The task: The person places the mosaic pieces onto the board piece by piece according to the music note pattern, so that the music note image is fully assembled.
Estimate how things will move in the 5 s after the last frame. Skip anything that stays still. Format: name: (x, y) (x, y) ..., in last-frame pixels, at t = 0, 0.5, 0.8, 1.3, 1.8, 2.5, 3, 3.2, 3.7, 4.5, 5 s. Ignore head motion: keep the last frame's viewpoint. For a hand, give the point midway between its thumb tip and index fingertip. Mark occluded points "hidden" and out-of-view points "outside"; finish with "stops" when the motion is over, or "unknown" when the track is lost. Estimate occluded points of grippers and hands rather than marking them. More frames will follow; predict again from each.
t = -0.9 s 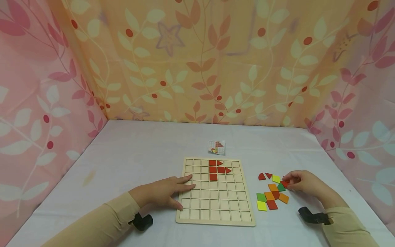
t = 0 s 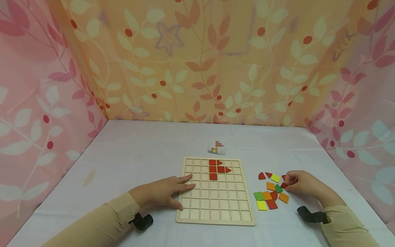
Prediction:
red square tile: (284, 178) (284, 178) (284, 178) (286, 179) (287, 182) (261, 168) (236, 170) (229, 171) (222, 174) stops
right hand: (286, 189) (282, 186) (285, 183) (286, 182) (288, 181) (260, 166) (234, 166) (228, 168) (220, 171) (221, 175) (237, 175)

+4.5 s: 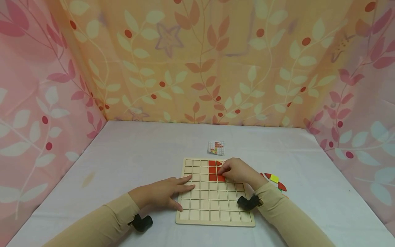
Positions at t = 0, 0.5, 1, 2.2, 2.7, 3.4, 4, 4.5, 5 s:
red square tile: (271, 206) (271, 206) (271, 206) (271, 206) (261, 188) (234, 175) (229, 176) stops
right hand: (220, 176) (237, 176) (261, 188) (273, 206) (261, 187) (235, 174) (230, 175) stops

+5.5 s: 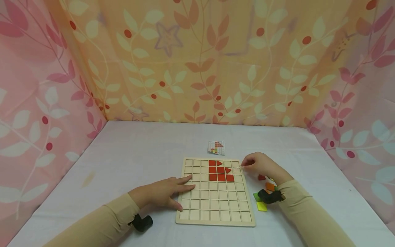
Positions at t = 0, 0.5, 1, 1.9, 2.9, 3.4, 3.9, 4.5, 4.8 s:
red triangle tile: (268, 176) (268, 176) (268, 175) (258, 169) (233, 169) (234, 170) (238, 177) stops
right hand: (243, 169) (257, 168) (267, 177) (257, 171) (232, 171) (233, 171) (238, 177) stops

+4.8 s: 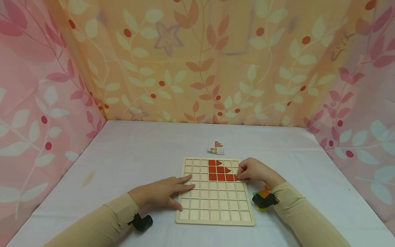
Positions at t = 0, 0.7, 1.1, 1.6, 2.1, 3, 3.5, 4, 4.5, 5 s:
orange square tile: (269, 186) (269, 186) (269, 186) (269, 187) (247, 177) (213, 183) stops
right hand: (238, 179) (256, 180) (267, 186) (269, 189) (249, 177) (214, 182) (215, 185) (226, 180) (248, 187) (258, 198)

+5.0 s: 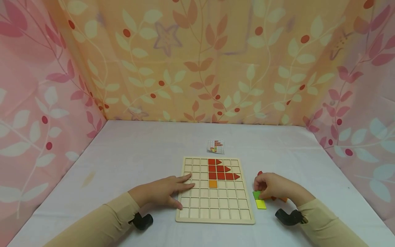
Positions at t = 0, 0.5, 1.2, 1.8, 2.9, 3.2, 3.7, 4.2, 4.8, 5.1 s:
light green square tile: (257, 195) (256, 195) (226, 187) (213, 190) stops
right hand: (257, 197) (256, 194) (227, 186) (214, 188) (216, 192) (224, 184) (248, 179) (265, 191) (267, 198) (265, 196)

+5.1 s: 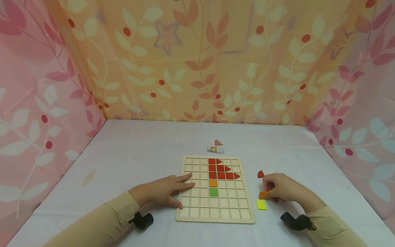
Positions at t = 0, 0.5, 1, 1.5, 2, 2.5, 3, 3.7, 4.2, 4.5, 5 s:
orange square tile: (263, 196) (238, 192) (216, 198) (214, 201) stops
red quarter-circle tile: (274, 196) (274, 196) (274, 196) (274, 196) (274, 196) (274, 196) (274, 196) (274, 197) (267, 196) (265, 196) (263, 195)
right hand: (265, 195) (240, 191) (217, 197) (213, 202) (214, 201) (239, 187) (263, 190) (273, 199) (268, 198) (266, 198) (262, 196)

